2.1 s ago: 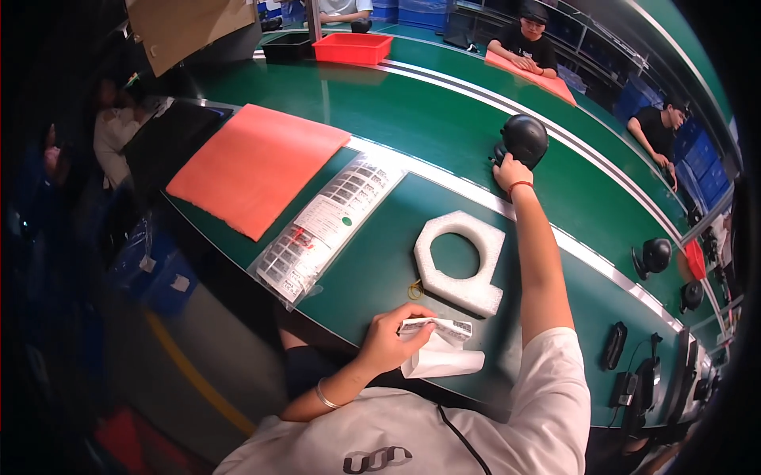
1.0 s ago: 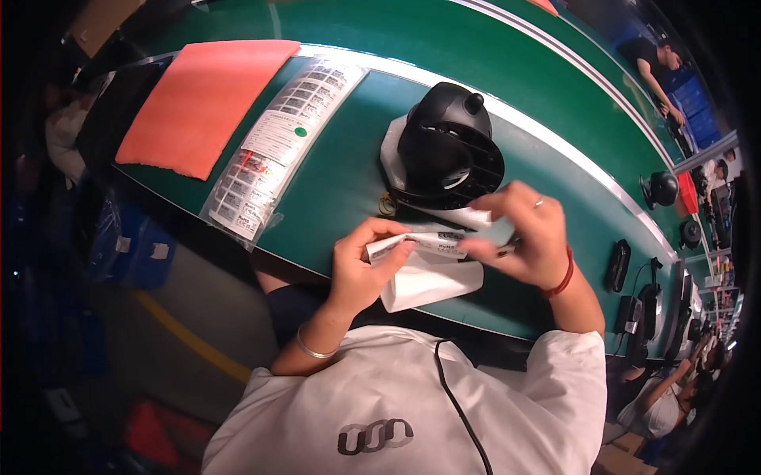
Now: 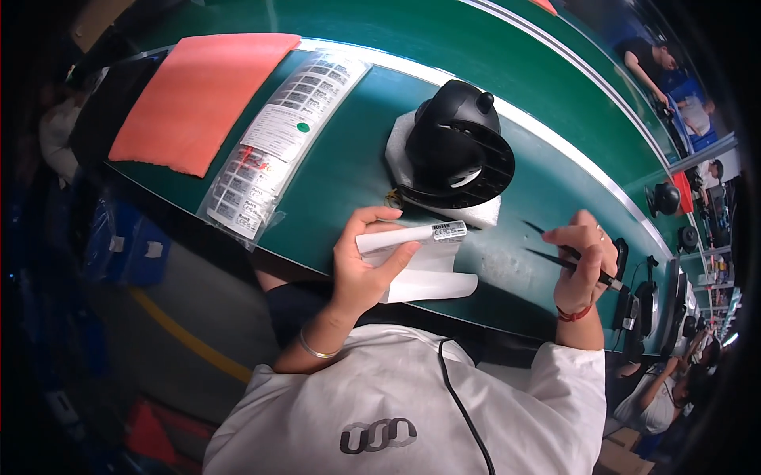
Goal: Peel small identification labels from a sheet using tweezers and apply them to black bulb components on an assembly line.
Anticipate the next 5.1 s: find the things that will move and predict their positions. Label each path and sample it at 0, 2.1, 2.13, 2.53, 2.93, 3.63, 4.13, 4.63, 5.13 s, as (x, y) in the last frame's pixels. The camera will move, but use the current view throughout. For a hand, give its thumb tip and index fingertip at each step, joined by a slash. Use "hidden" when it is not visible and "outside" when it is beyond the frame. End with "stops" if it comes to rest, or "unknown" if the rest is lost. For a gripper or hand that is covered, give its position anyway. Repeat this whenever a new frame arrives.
black bulb-shaped component: (459, 145) (459, 145) (459, 145) (459, 145) (459, 145) (459, 145) (468, 148) (586, 78) (631, 75)
curled white label sheet: (422, 258) (421, 298) (421, 298) (425, 299) (427, 297) (441, 286) (449, 274) (457, 284) (450, 290)
black tweezers: (579, 259) (472, 257) (472, 257) (498, 230) (447, 216) (477, 128) (492, 142) (532, 96) (520, 107)
left hand: (416, 246)/(396, 215) (419, 280)/(407, 262) (421, 280)/(407, 262) (418, 280)/(405, 262) (425, 277)/(411, 259) (449, 262)/(443, 201) (444, 256)/(430, 202) (448, 272)/(442, 225) (439, 278)/(437, 241)
right hand: (582, 247)/(549, 234) (469, 263)/(464, 237) (469, 263)/(464, 238) (479, 234)/(478, 218) (465, 234)/(465, 229) (495, 151)/(503, 133) (480, 168)/(506, 160) (536, 104)/(542, 105) (518, 111)/(525, 106)

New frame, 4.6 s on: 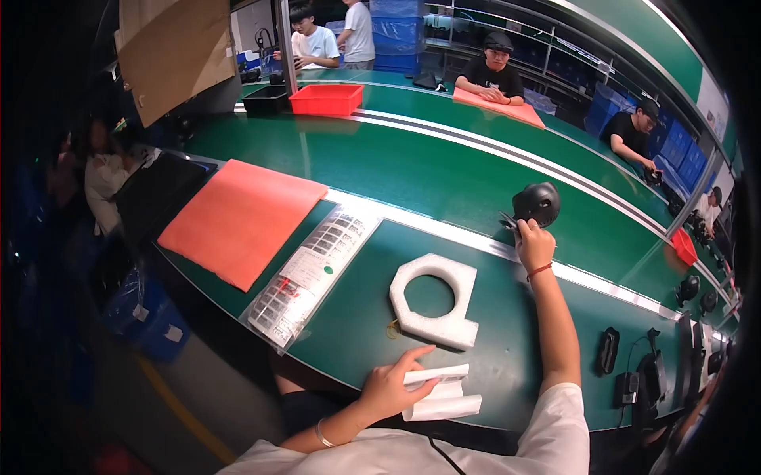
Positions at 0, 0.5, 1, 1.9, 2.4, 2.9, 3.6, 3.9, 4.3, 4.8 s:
black bulb-shaped component: (535, 207) (637, 242) stops
black tweezers: (511, 224) (504, 236) (496, 237) (518, 236) (517, 239) (510, 236) (520, 219) (537, 228) (523, 224) (527, 227)
left hand: (435, 383)/(429, 347) (428, 388)/(425, 359) (426, 389)/(424, 363) (425, 387)/(424, 361) (426, 387)/(426, 362) (426, 387)/(423, 362) (417, 384)/(414, 361) (434, 385)/(432, 362) (429, 384)/(427, 361) (425, 389)/(424, 367)
right hand: (516, 231)/(520, 231) (502, 241)/(508, 234) (497, 242)/(504, 240) (508, 230)/(517, 234) (506, 231)/(509, 231) (500, 236)/(506, 225) (502, 225)/(509, 231) (521, 231)/(523, 236) (512, 230)/(516, 233) (514, 234)/(518, 236)

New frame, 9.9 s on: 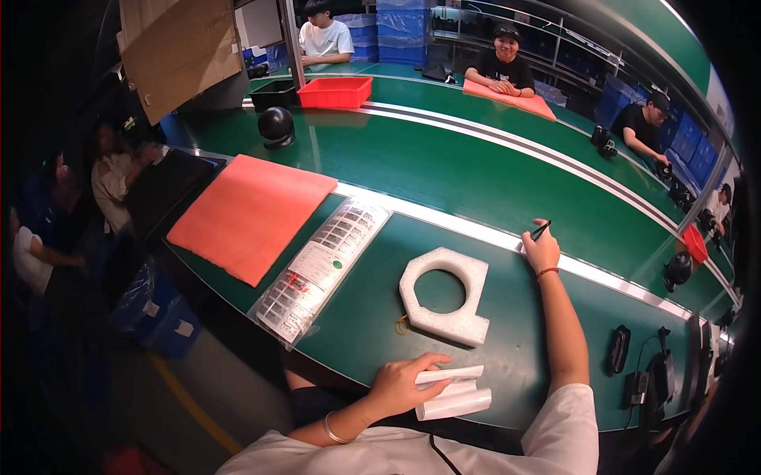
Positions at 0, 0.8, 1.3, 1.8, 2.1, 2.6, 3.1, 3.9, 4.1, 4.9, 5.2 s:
curled white label sheet: (454, 392) (546, 404) (569, 391) (596, 372) (601, 391) (598, 369) (582, 342) (529, 273) (507, 281) (513, 272) (556, 307)
black tweezers: (539, 230) (536, 230) (537, 229) (544, 235) (544, 233) (546, 235) (545, 236) (553, 232) (547, 229) (552, 240) (549, 236)
left hand: (447, 382)/(447, 360) (501, 406)/(509, 344) (576, 465)/(618, 423) (574, 408)/(603, 424) (551, 411)/(576, 448) (560, 365)/(599, 384) (543, 377)/(617, 382) (532, 399)/(549, 344) (514, 397)/(519, 342) (565, 355)/(536, 311) (577, 400)/(579, 336)
right hand: (528, 233)/(537, 222) (521, 230)/(531, 221) (526, 233)/(535, 224) (529, 235)/(537, 225) (529, 234)/(538, 226) (529, 235)/(536, 227) (528, 235)/(536, 228) (533, 232)/(539, 227) (527, 230)/(533, 225) (537, 225)/(536, 221) (529, 217)/(530, 219)

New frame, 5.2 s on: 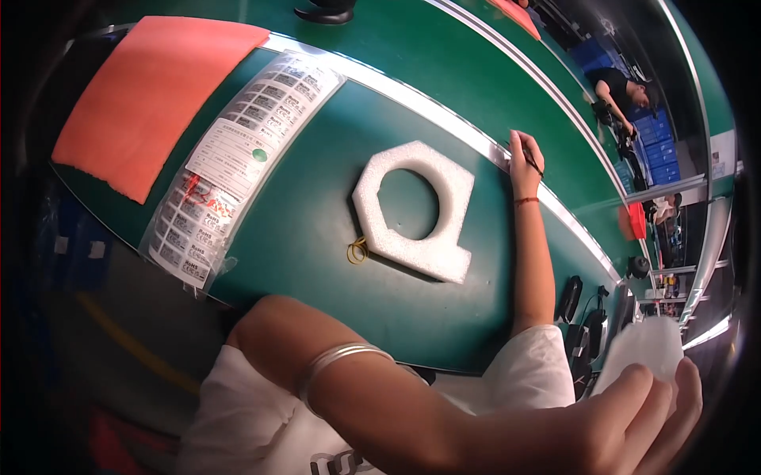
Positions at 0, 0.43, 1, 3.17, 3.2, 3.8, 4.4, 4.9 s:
black bulb-shaped component: (328, 8) (328, 8) (328, 8) (528, 278) (539, 268) (519, 249) (481, 229) (481, 220)
curled white label sheet: (644, 347) (599, 341) (603, 294) (614, 474) (635, 462) (656, 449) (652, 428) hidden
black tweezers: (531, 160) (537, 165) (545, 149) (511, 245) (518, 246) (520, 251) (498, 232) (488, 228)
left hand: (644, 465)/(676, 420) (646, 435)/(634, 439) (684, 329)/(673, 362) unknown
right hand: (515, 131)/(513, 132) (516, 136)/(513, 136) (528, 120)/(522, 110) (498, 276)/(512, 263) (497, 273)/(514, 261) (501, 272)/(511, 260) (477, 239)/(488, 237) (460, 233)/(477, 227)

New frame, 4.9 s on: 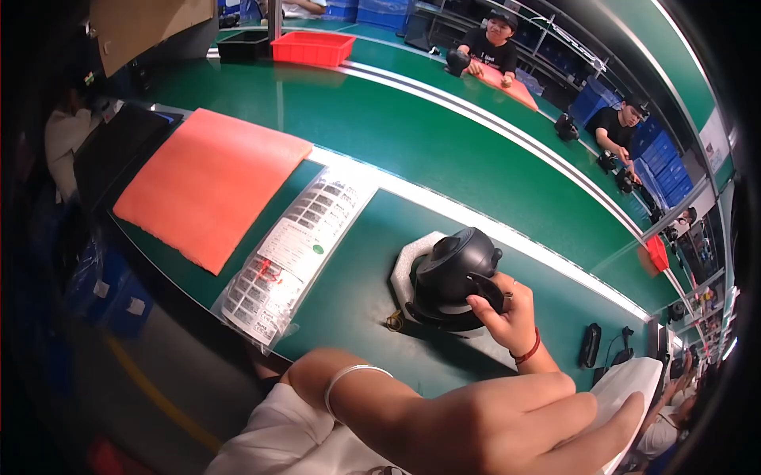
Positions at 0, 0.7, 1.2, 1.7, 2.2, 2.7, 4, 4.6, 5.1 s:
curled white label sheet: (628, 389) (650, 436) (650, 463) (648, 446) (650, 450) (648, 443) (637, 463) (637, 470) outside

